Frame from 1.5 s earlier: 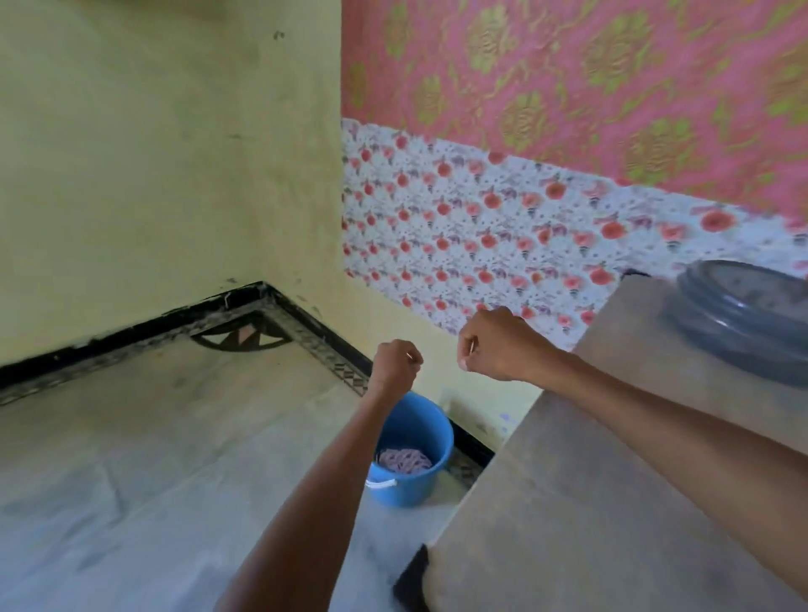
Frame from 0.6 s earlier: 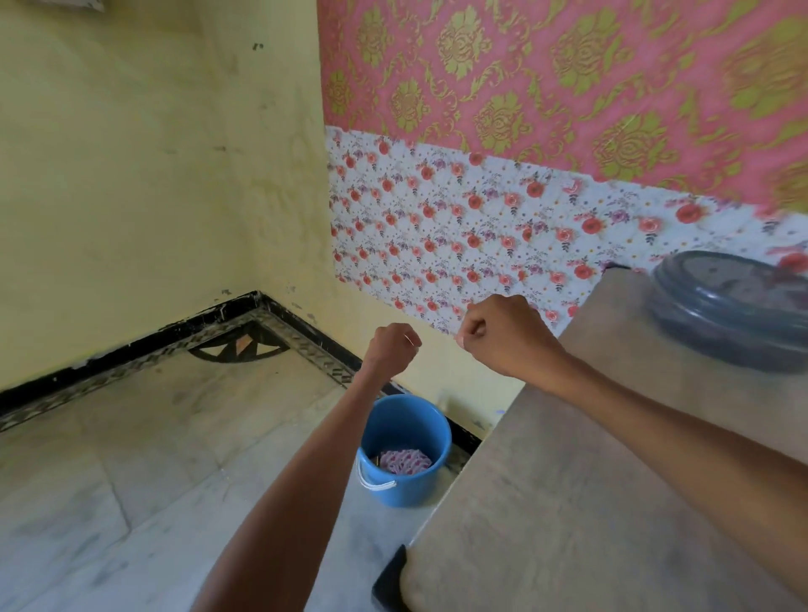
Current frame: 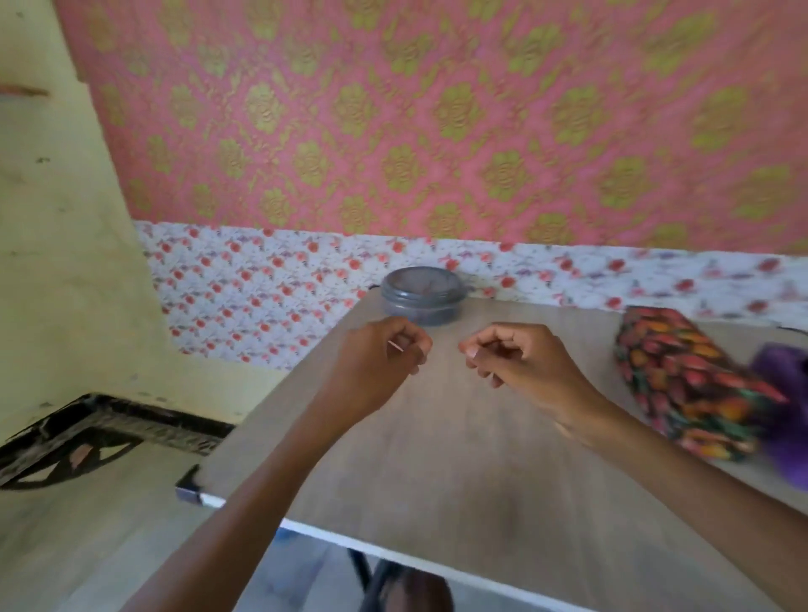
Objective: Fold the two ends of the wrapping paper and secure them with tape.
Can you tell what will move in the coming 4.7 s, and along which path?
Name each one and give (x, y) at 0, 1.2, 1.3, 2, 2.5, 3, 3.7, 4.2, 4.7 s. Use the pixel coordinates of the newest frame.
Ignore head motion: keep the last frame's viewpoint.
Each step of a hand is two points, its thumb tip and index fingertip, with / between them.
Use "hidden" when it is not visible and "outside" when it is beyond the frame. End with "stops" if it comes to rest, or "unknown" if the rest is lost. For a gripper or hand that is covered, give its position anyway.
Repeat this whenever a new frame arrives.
purple tape dispenser: (783, 406) outside outside outside outside outside outside outside outside
left hand: (416, 348)/(425, 352) outside outside outside outside outside outside outside outside
right hand: (467, 350)/(464, 354) outside outside outside outside outside outside outside outside

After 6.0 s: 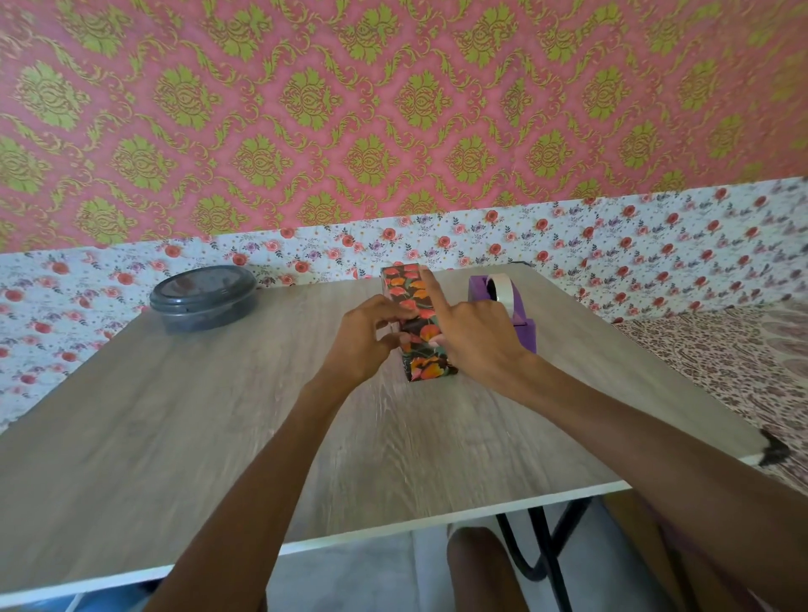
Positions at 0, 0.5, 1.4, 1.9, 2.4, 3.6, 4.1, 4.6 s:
tulip-paper wrapped box: (417, 321) (420, 319) (422, 321) (419, 320) (418, 322) (409, 320) (347, 355) (356, 365)
left hand: (407, 335)/(414, 311) (430, 345)/(416, 319) (416, 361)/(414, 315) (420, 361)/(409, 316) (417, 363)/(410, 316) (393, 326)/(395, 310) (319, 306)/(274, 310) (295, 339)/(277, 349)
right hand: (437, 341)/(427, 266) (450, 340)/(451, 306) (439, 344)/(450, 309) (439, 333)/(452, 303) (437, 324)/(445, 318) (432, 309)/(431, 311) (396, 364)/(391, 332) (407, 311)/(417, 321)

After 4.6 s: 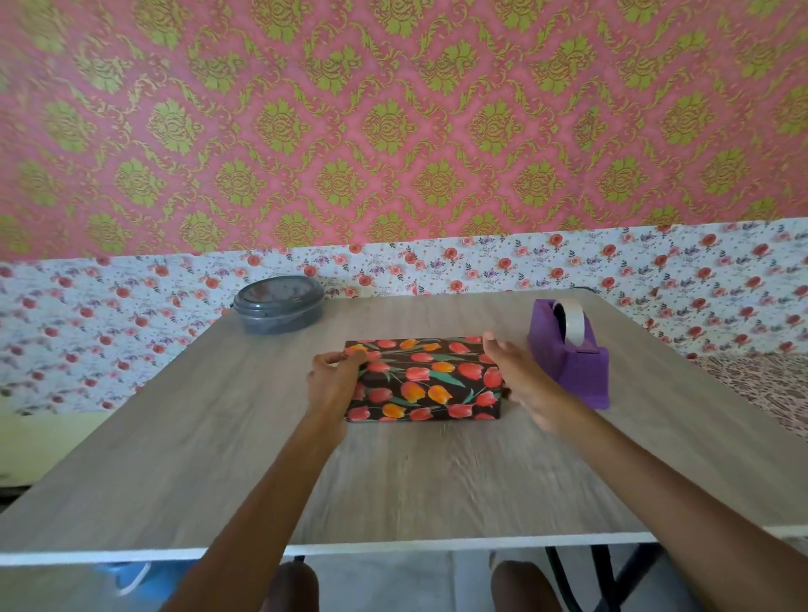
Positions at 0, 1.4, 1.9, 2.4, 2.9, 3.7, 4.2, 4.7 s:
tulip-paper wrapped box: (423, 379) (434, 376) (415, 377) (417, 377) (418, 379) (446, 375) (434, 375) (436, 375)
purple tape dispenser: (568, 352) (568, 352) (560, 348) (575, 350) (634, 348) (645, 345) stops
left hand: (367, 349)/(348, 357) (349, 344)/(335, 333) (517, 360)/(507, 335) (524, 366)/(509, 342) (521, 364)/(517, 337) (465, 362)/(463, 352) (412, 364)/(406, 352) (413, 361)/(404, 346)
right hand: (478, 330)/(483, 340) (502, 337)/(502, 358) (550, 366)/(599, 351) (585, 366)/(624, 354) (649, 366)/(688, 359) (502, 365)/(498, 348) (478, 375)/(473, 340) (480, 374)/(476, 343)

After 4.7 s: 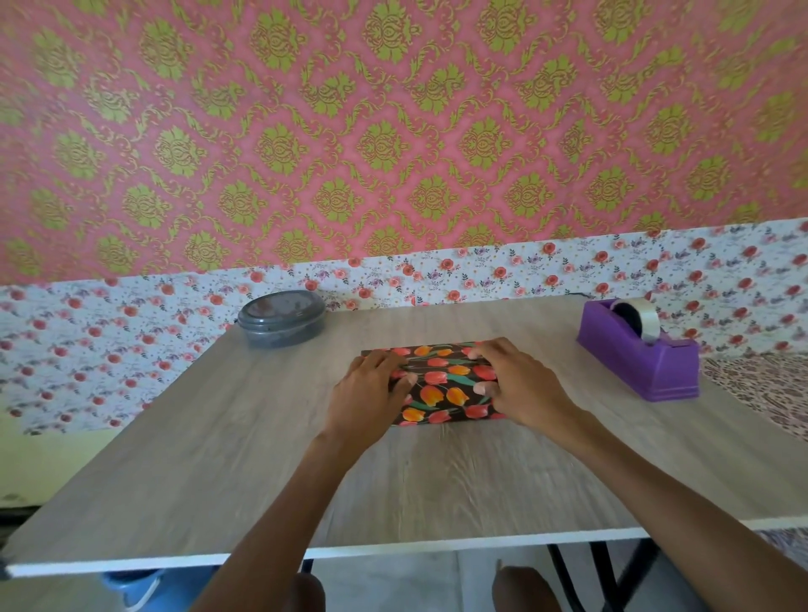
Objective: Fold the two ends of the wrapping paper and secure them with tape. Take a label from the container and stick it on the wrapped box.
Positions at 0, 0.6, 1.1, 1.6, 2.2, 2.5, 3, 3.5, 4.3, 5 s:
clear round plastic container: (283, 332) (283, 332) (283, 332) (279, 333) (259, 403) (251, 471) (240, 488) (241, 489) (239, 481) (251, 477)
round grey lid: (280, 309) (280, 309) (280, 309) (269, 306) (252, 368) (243, 429) (236, 442) (241, 438) (254, 430) (254, 429)
left hand: (411, 370)/(402, 356) (410, 370)/(403, 368) (320, 339)/(319, 340) (253, 308)/(247, 326) (211, 349)/(215, 359) (201, 394)/(210, 404) (152, 437)/(175, 430) (140, 460)/(167, 444) (167, 421)/(182, 415) (176, 412)/(195, 416)
right hand: (476, 381)/(471, 351) (470, 379)/(470, 348) (365, 339)/(361, 341) (294, 320)/(299, 318) (240, 360)/(242, 359) (219, 408)/(218, 385) (183, 441)/(157, 419) (194, 445)/(163, 434) (205, 422)/(186, 403) (203, 418)/(186, 390)

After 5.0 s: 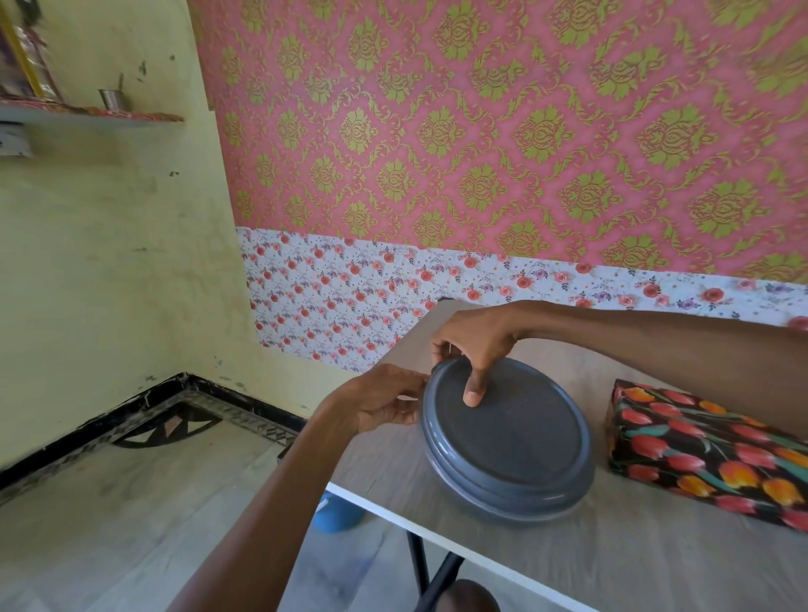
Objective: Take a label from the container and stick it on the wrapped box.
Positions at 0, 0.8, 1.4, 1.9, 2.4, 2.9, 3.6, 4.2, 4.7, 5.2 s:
clear round plastic container: (502, 482) (476, 433) (482, 426) stops
round grey lid: (508, 432) (514, 324) (506, 353) (553, 362) stops
floral-edged sticker label: hidden (451, 445) (452, 434) (535, 361) (680, 393) (777, 424) (790, 415) (761, 392) outside (747, 375)
left hand: (428, 384)/(440, 393) (409, 396)/(414, 378) (460, 434)/(477, 422) (526, 358)/(523, 360) (666, 386)/(669, 374) (771, 417)/(771, 390) (788, 405)/(794, 383) (745, 392)/(755, 375) (610, 357)/(606, 371) (613, 427)/(616, 417)
right hand: (461, 402)/(441, 366) (531, 334)/(522, 314) (529, 373)/(516, 376) (556, 365)/(558, 363) (709, 393)/(726, 373) (795, 406)/(798, 396) (798, 403)/(807, 377) (766, 407)/(762, 383) outside (770, 407)/(784, 366)

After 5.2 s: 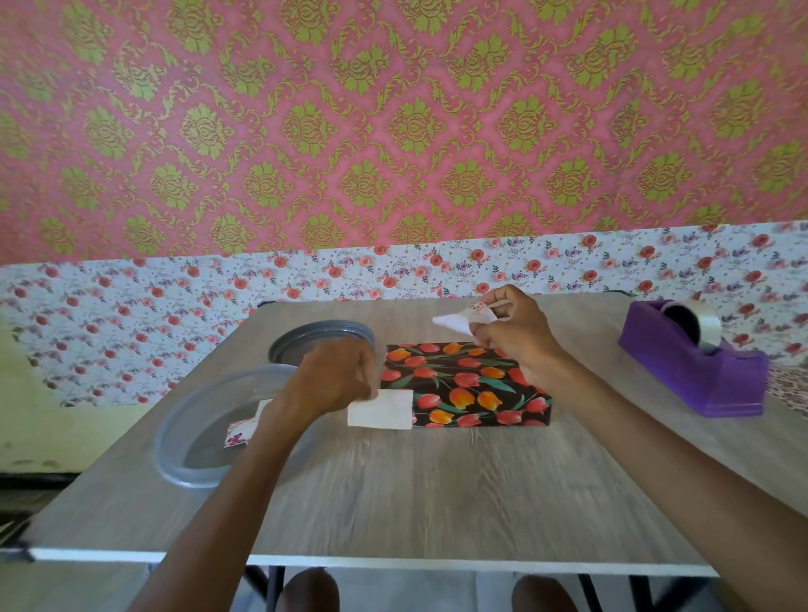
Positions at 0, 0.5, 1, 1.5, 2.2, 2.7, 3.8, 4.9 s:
floral-edged sticker label: (463, 318) (468, 345) (458, 342) (433, 332) (456, 344) (461, 348) (463, 354) (453, 355)
white label backing paper: (381, 409) (363, 414) (365, 407) stops
left hand: (370, 390)/(368, 381) (349, 379)/(362, 362) (352, 354)/(361, 339) (433, 343)/(419, 327) (448, 337)/(432, 325) (437, 342)/(430, 334) (437, 346)/(440, 346) (443, 382)/(447, 362)
right hand: (476, 339)/(480, 306) (483, 341)/(458, 306) (464, 324)/(447, 305) (427, 341)/(441, 285) (450, 341)/(459, 305) (480, 338)/(476, 319) (479, 343)/(487, 328) (464, 387)/(456, 375)

